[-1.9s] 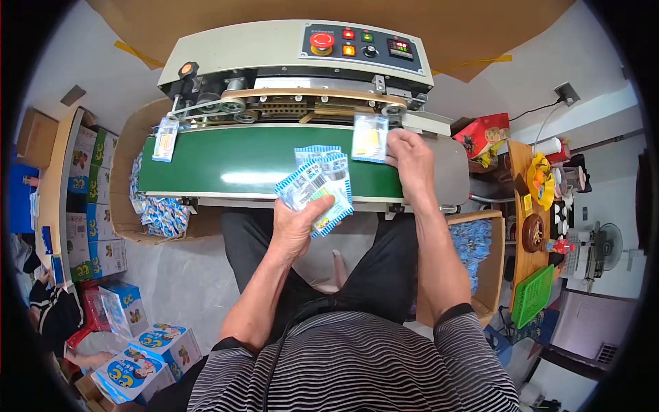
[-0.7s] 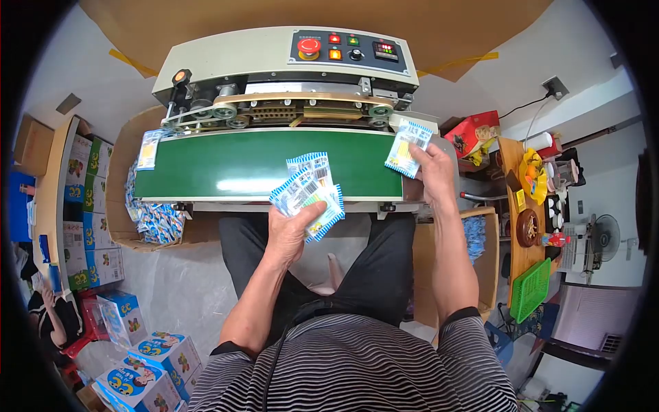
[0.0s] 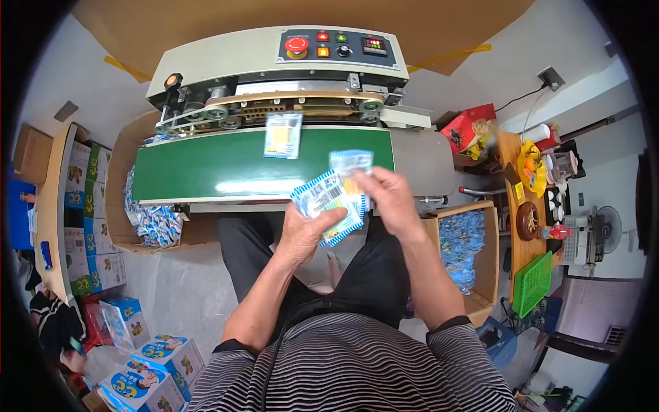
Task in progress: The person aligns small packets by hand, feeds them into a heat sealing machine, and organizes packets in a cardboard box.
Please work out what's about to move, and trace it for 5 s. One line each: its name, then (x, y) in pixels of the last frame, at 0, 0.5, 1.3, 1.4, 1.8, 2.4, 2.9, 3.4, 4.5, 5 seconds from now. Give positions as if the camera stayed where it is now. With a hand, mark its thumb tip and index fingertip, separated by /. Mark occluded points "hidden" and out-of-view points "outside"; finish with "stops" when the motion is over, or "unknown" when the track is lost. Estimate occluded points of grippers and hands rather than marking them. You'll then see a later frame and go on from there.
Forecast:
stack of blue-and-white packets: (327, 207) (304, 197) (313, 212) (303, 212) (310, 209) (303, 205) (292, 199) (294, 200) (299, 189) (301, 186)
small blue-edged packet: (351, 170) (369, 127) (197, 164) (197, 164) (197, 164) hidden hidden hidden hidden hidden
small blue-edged packet: hidden hidden (347, 201) (342, 212) (348, 221) (400, 138) (343, 132) (234, 141) hidden hidden
small blue-edged packet: hidden hidden hidden hidden hidden hidden hidden (340, 187) (275, 136) (275, 136)
small blue-edged packet: hidden hidden hidden hidden hidden hidden hidden hidden (335, 185) (378, 134)
left hand: (340, 210)/(336, 189) (318, 200)/(315, 182) (327, 220)/(321, 197) (318, 218)/(310, 197) (324, 221)/(316, 199) (305, 212)/(308, 195) (300, 209)/(297, 193) (312, 207)/(308, 190) (324, 195)/(322, 182) (309, 190)/(309, 181)
right hand: (360, 179)/(352, 175) (384, 125)/(380, 133) (358, 194)/(353, 191) (356, 207)/(349, 202) (347, 219)/(343, 219) (402, 141)/(398, 138) (352, 132)/(350, 131) (343, 192)/(341, 190) (346, 180)/(338, 176) (381, 126)/(378, 128)

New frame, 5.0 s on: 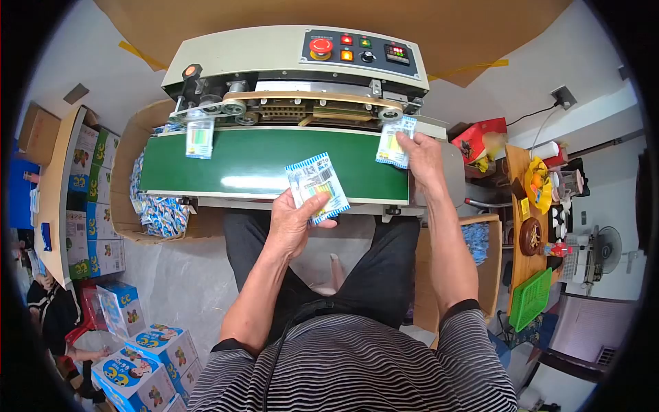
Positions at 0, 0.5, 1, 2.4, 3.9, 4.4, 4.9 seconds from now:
stack of blue-and-white packets: (317, 188) (318, 194) (318, 190) (360, 139) hidden hidden hidden
small blue-edged packet: (395, 142) (295, 138) (295, 138) hidden hidden hidden hidden
small blue-edged packet: hidden (346, 192) (408, 142) (160, 141) hidden hidden hidden
left hand: (325, 194)/(325, 184) (345, 204)/(340, 191) (319, 192)/(327, 185) (293, 238)/(294, 234) (216, 233)/(215, 231) (217, 233)/(215, 233) (198, 254)/(195, 256)
right hand: (398, 135)/(395, 136) (354, 194)/(349, 190) (412, 139)/(406, 139) (369, 133)/(367, 139) (324, 250)/(326, 254) (309, 256)/(312, 257) (281, 246)/(283, 246)

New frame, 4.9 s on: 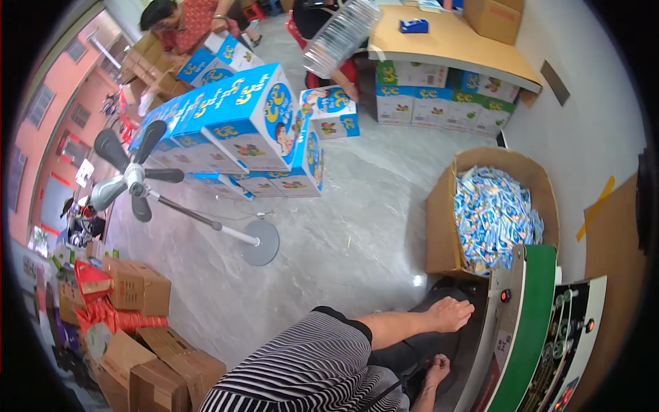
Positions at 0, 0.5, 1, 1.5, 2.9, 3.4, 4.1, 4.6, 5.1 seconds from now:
left hand: (468, 316)/(466, 312) (439, 293)/(435, 289) (445, 297)/(442, 294) (444, 294)/(441, 290) (448, 299)/(445, 296) stops
right hand: (438, 355)/(438, 357) (438, 345)/(438, 345) (440, 358)/(440, 359) (440, 357)/(440, 357) (439, 369)/(439, 369) stops

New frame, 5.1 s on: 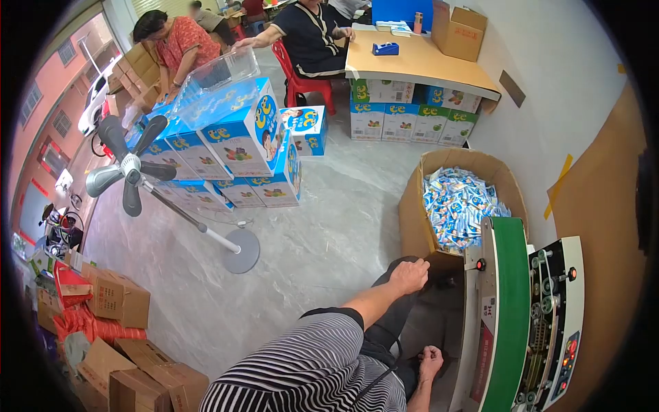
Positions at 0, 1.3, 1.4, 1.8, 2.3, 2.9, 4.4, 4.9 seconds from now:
stack of blue-and-white packets: hidden hidden hidden hidden hidden outside (462, 394) (459, 381)
left hand: (426, 272)/(423, 269) (448, 316)/(452, 311) (450, 321)/(453, 317) (446, 321)/(451, 315) (432, 335)/(441, 328) (433, 342)/(441, 335) (456, 409)/(465, 401) (444, 398)/(458, 387)
right hand: (426, 348)/(428, 348) (435, 390)/(438, 390) (433, 409)/(436, 408) outside outside outside outside/(476, 406) (459, 394)/(467, 385)

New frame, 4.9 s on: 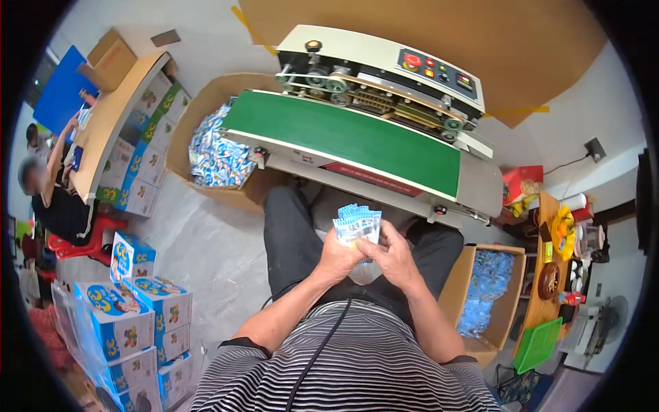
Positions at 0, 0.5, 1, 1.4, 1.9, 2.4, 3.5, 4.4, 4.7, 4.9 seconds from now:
stack of blue-and-white packets: (357, 227) (352, 244) (336, 258) (344, 248) (333, 232) (348, 227) (331, 217) (328, 216) stops
small blue-edged packet: hidden hidden hidden hidden hidden hidden (373, 212) (377, 215) (384, 209) (395, 200)
left hand: (374, 248)/(371, 226) (366, 255)/(368, 233) (351, 272)/(350, 248) (350, 262)/(350, 242) (336, 245)/(336, 225) (346, 236)/(350, 220) (341, 224)/(342, 210) (337, 220)/(338, 208) (336, 219)/(337, 203) (333, 218)/(332, 202)
right hand: (370, 235)/(372, 215) (382, 239)/(387, 224) (355, 257)/(358, 252) (374, 242)/(371, 240) (353, 230)/(350, 227) (372, 229)/(370, 224) (378, 213)/(374, 208) (382, 217)/(377, 210) (391, 211)/(385, 205) (401, 205)/(395, 197)

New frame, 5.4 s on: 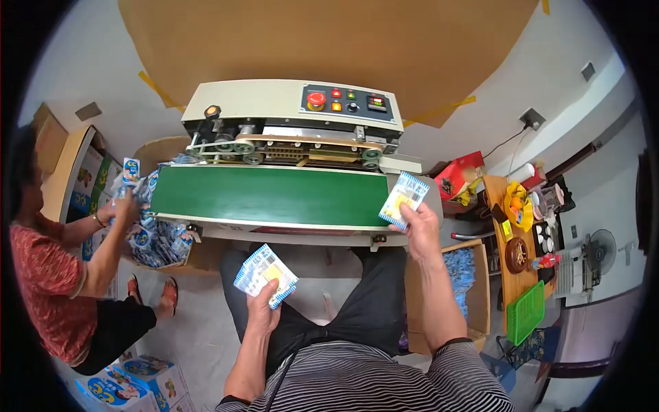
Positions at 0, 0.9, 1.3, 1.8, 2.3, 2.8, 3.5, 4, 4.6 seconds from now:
stack of blue-and-white packets: (266, 276) (286, 264) (296, 237) (302, 234) (305, 228) (326, 221) (313, 211) (331, 212) (317, 209)
small blue-edged packet: (404, 200) (374, 173) (308, 172) (308, 172) (308, 172) hidden hidden hidden hidden
small blue-edged packet: hidden hidden hidden (373, 199) (375, 174) (296, 169) (296, 169) hidden hidden
small blue-edged packet: hidden hidden hidden hidden hidden hidden (389, 177) (324, 170) (324, 170)
left hand: (276, 281)/(270, 265) (296, 270)/(292, 251) (307, 246)/(304, 227) (314, 234)/(317, 219) (317, 231)/(312, 215) (340, 223)/(337, 210) (326, 210)/(326, 199) (343, 211)/(342, 202) (328, 205)/(331, 198)
right hand: (403, 205)/(397, 197) (376, 170)/(371, 174) (360, 207)/(356, 207) (374, 203)/(368, 200) (380, 174)/(375, 175) (352, 223)/(346, 217) (393, 179)/(390, 177) (368, 200)/(362, 199) (393, 175)/(388, 177)

